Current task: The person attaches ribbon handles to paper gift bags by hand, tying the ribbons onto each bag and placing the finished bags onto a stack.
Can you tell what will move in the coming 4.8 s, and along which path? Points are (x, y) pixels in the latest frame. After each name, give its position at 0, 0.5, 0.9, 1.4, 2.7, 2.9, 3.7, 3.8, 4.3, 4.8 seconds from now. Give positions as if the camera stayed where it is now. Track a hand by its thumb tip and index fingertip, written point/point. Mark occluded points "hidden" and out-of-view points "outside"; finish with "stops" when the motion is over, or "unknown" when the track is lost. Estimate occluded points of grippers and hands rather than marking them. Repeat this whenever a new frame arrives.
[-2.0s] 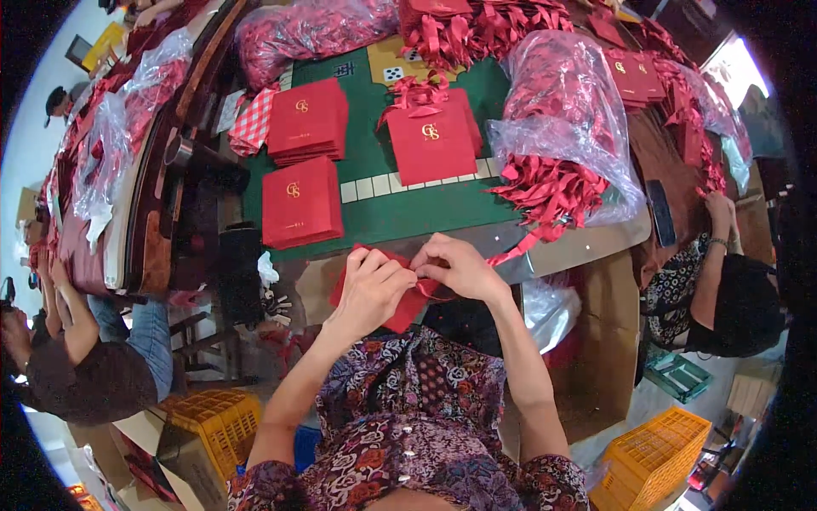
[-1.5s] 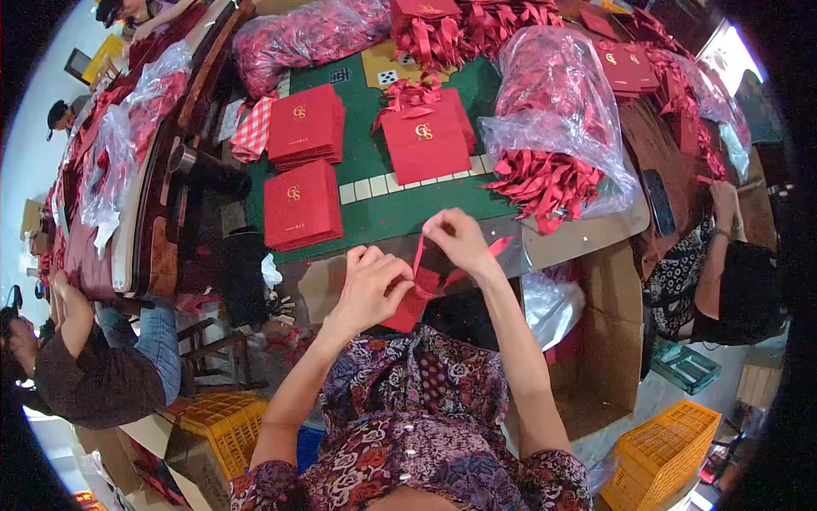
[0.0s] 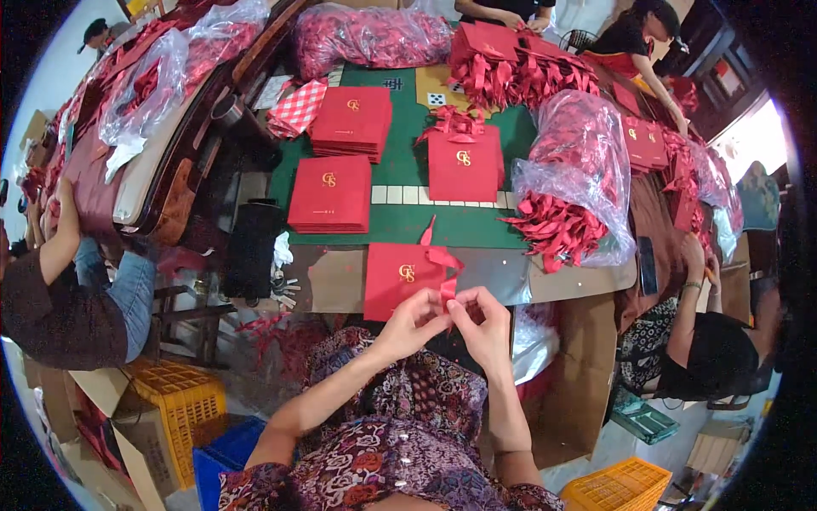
red paper gift bag: (403, 281) (403, 281) (403, 281) (404, 292) (416, 281) (417, 284) (419, 304) stops
red satin ribbon: (448, 278) (435, 267) (446, 256) (455, 264) (451, 258) (456, 262) (443, 305) (444, 306) (434, 290) (434, 294)
left hand: (448, 315)/(446, 301) (420, 286)/(427, 290) (397, 276)/(394, 264) (394, 273)/(393, 256) (391, 266)/(393, 258) (399, 270)/(399, 263) (404, 283)/(416, 274) (405, 283)/(413, 275) (403, 264)/(401, 255) (415, 258)/(409, 252)
right hand: (451, 302)/(455, 302) (434, 310)/(434, 297) (441, 303)/(451, 294) (413, 274)/(418, 269) (410, 272)/(416, 266) (411, 272)/(416, 267) (420, 274)/(419, 278) (421, 266)/(419, 271) (458, 247)/(465, 249) (444, 255)/(450, 252)

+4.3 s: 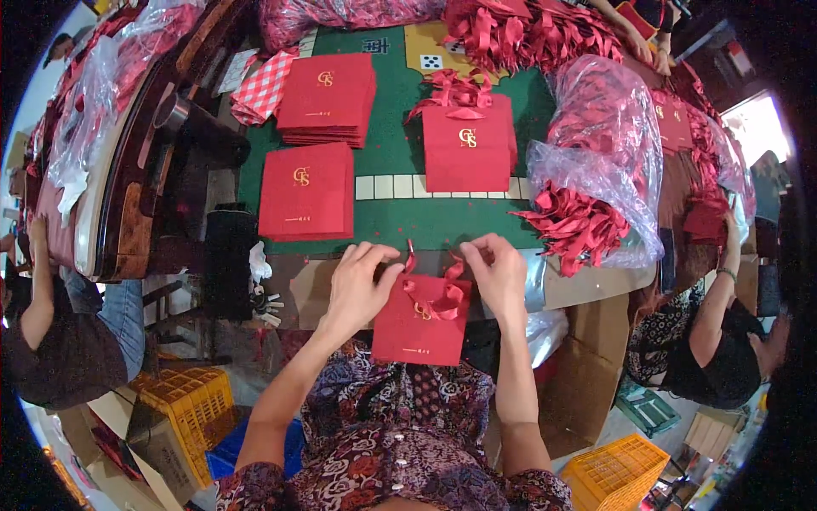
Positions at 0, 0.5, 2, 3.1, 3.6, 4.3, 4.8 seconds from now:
red paper gift bag: (420, 319) (419, 321) (432, 323) (433, 288) (435, 312) (424, 316) (434, 323)
red satin ribbon: (435, 303) (436, 304) (472, 262) (451, 229) (451, 229) (434, 244) (432, 259)
red satin ribbon: hidden hidden hidden (535, 265) (522, 282) (516, 278) (517, 276)
left hand: (399, 269)/(396, 257) (413, 258)/(405, 252) (402, 335)/(398, 291) (439, 304)/(450, 274) (426, 289)/(440, 262) (417, 289)/(427, 272) (415, 291)/(427, 277)
right hand: (464, 246)/(471, 247) (447, 255)/(454, 250) (498, 228)/(492, 230) (496, 290)/(501, 287) (454, 301)/(465, 300) (445, 290)/(457, 294) (439, 287)/(448, 287)

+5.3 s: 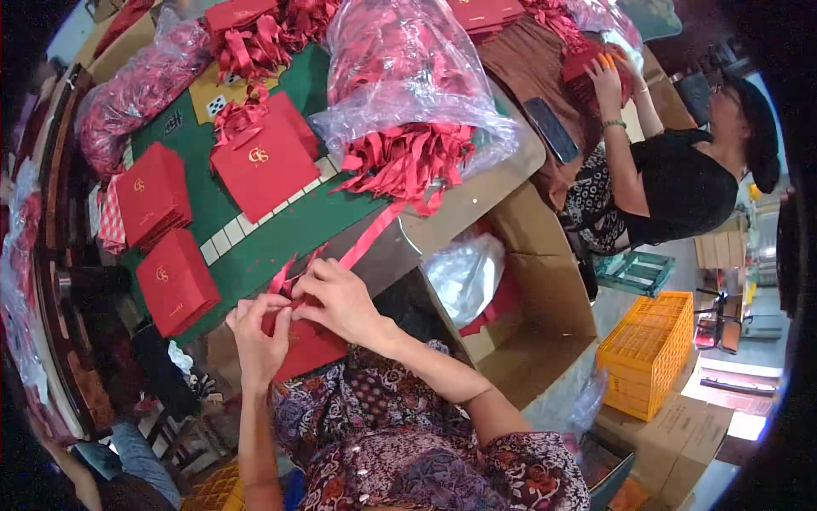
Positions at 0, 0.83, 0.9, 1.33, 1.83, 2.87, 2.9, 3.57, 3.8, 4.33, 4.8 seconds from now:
red paper gift bag: (306, 340) (309, 336) (309, 338) (290, 333) (263, 321) (263, 321) (263, 321) (277, 333) (277, 338) stops
red satin ribbon: (282, 275) (285, 279) (288, 282) (282, 268) (279, 258) (279, 258) (279, 258) (280, 259) (277, 262) stops
red satin ribbon: (369, 238) (380, 240) (382, 240) (324, 279) (306, 293) (311, 284) (310, 284) (308, 267) (316, 271) (319, 277) (321, 281)
left hand: (284, 310)/(283, 304) (314, 318)/(304, 309) (316, 321)/(307, 312) (294, 302)/(283, 295) (327, 318)/(300, 291) (290, 336)/(287, 327) (287, 335)/(284, 325) (271, 309)/(256, 291) (269, 310)/(261, 298) (260, 310)/(260, 304) (261, 314)/(260, 306)
right hand: (298, 312)/(302, 295) (316, 295)/(315, 296) (312, 282)/(315, 281) (339, 268)/(333, 260) (308, 290)/(310, 286) (296, 340)/(288, 331) (295, 340)/(287, 331) (284, 300)/(289, 294) (283, 303)/(288, 298) (284, 311)/(291, 305) (283, 315)/(291, 309)

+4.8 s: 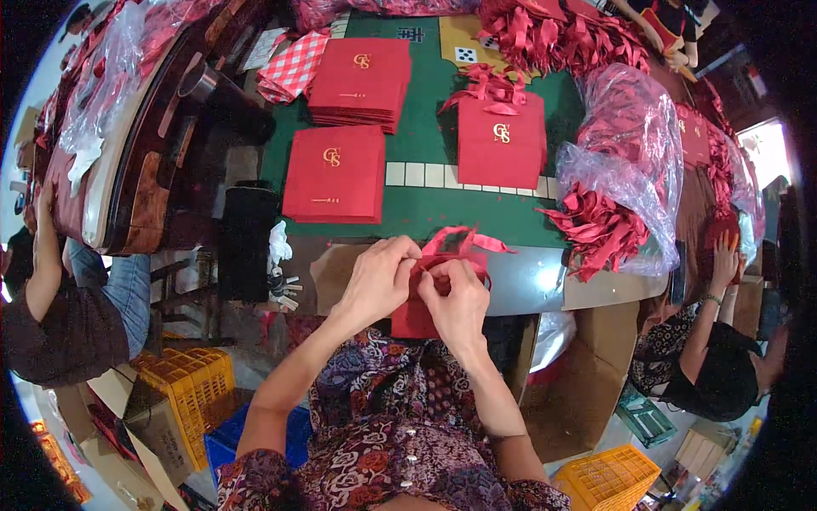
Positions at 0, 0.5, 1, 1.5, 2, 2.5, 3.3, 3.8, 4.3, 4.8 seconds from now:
red paper gift bag: (419, 301) (425, 300) (441, 310) (448, 311) (438, 307) (437, 306) (452, 293) (446, 311) (455, 211) (492, 149)
red satin ribbon: (457, 235) (462, 235) (465, 243) (478, 236) (467, 243) (470, 238) (477, 250) (502, 277) hidden hidden
red satin ribbon: (483, 272) (441, 265) (450, 302) (464, 296) (448, 306) (443, 306) (463, 306) (489, 237) (467, 152) (498, 108)
left hand: (408, 262)/(412, 255) (415, 266)/(417, 258) (428, 281)/(433, 274) (432, 280)/(436, 276) (423, 246)/(422, 239) (450, 243)/(444, 236) (440, 253)/(435, 221) (432, 321)/(429, 260) (427, 207)/(408, 159) (470, 151)/(445, 118)
right hand: (426, 276)/(436, 276) (429, 273)/(435, 268) (449, 268)/(446, 265) (439, 257)/(441, 259) (506, 246)/(507, 249) (481, 248)/(483, 246) (500, 238)/(493, 240) (504, 205)/(498, 208) (524, 255)/(523, 247) (501, 267)/(505, 261)

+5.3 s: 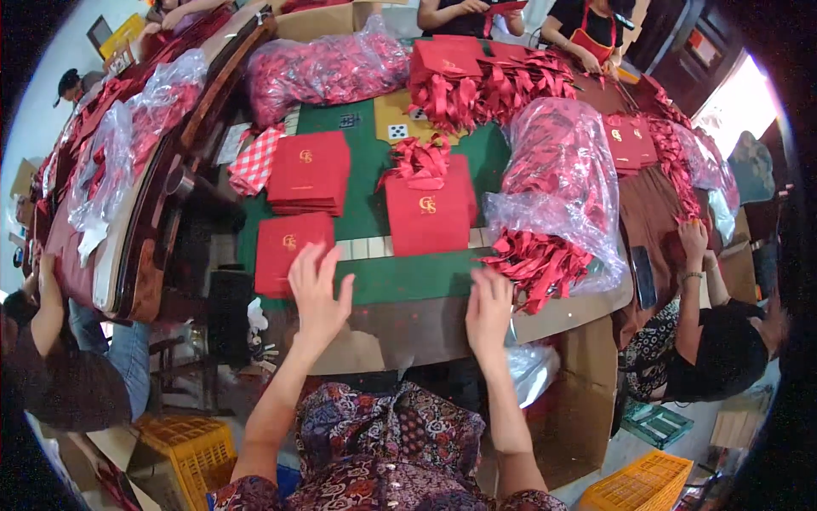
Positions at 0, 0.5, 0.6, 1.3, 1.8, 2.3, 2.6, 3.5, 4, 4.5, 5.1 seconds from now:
red paper gift bag: (291, 253) (328, 295) (353, 314) (399, 341) (400, 343) (398, 345) (395, 343) (394, 347) (395, 350) (389, 334) (380, 326)
red satin ribbon: hidden hidden hidden (476, 285) (477, 285) (473, 283) (470, 283) (471, 286) (429, 328) (422, 329) (423, 343)
left hand: (350, 279)/(335, 246) (346, 332)/(353, 293) (370, 352)/(380, 314) (408, 324)/(405, 294) (409, 327)/(413, 307) (408, 330)/(415, 313) (408, 330)/(415, 315) (400, 332)/(412, 321) (413, 337)/(408, 328) (400, 306)/(394, 295) (408, 368)/(411, 366)
right hand: (474, 288)/(475, 272) (481, 273)/(484, 267) (478, 275)/(480, 272) (429, 321)/(434, 316) (424, 319)/(435, 319) (425, 323)/(435, 320) (423, 320)/(434, 316) (426, 314)/(427, 312) (427, 290)/(430, 290) (422, 335)/(430, 333) (429, 304)/(433, 305)

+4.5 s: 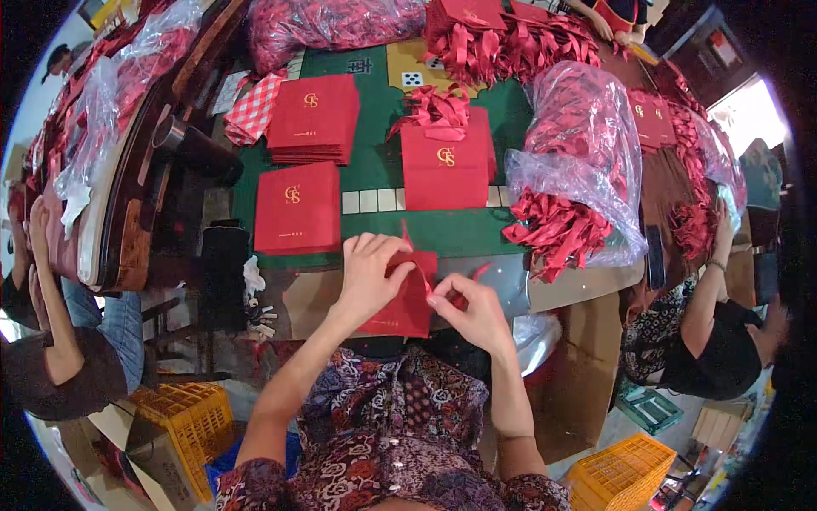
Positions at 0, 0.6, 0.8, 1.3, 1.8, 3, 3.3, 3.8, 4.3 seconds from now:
red paper gift bag: (398, 296) (389, 287) (389, 287) (389, 287) (391, 294) (398, 301) (399, 303) (409, 320) (409, 321)
red satin ribbon: (434, 291) (433, 307) (428, 302) (445, 273) (452, 264) (465, 275) (466, 279) (424, 310) (429, 324)
left hand: (410, 265)/(405, 253) (415, 333)/(418, 331) (391, 327)/(394, 325) (387, 300)/(380, 292) (374, 297)/(364, 277) (384, 276)/(387, 264) (386, 276)/(386, 265) (399, 288)/(397, 280) (400, 292)/(400, 284)
right hand: (434, 298)/(442, 296) (441, 265)/(445, 266) (454, 262)/(461, 260) (388, 311)/(389, 296) (404, 282)/(409, 277) (397, 275)/(406, 274) (402, 279)/(408, 275) (415, 273)/(418, 271) (409, 271)/(410, 275)

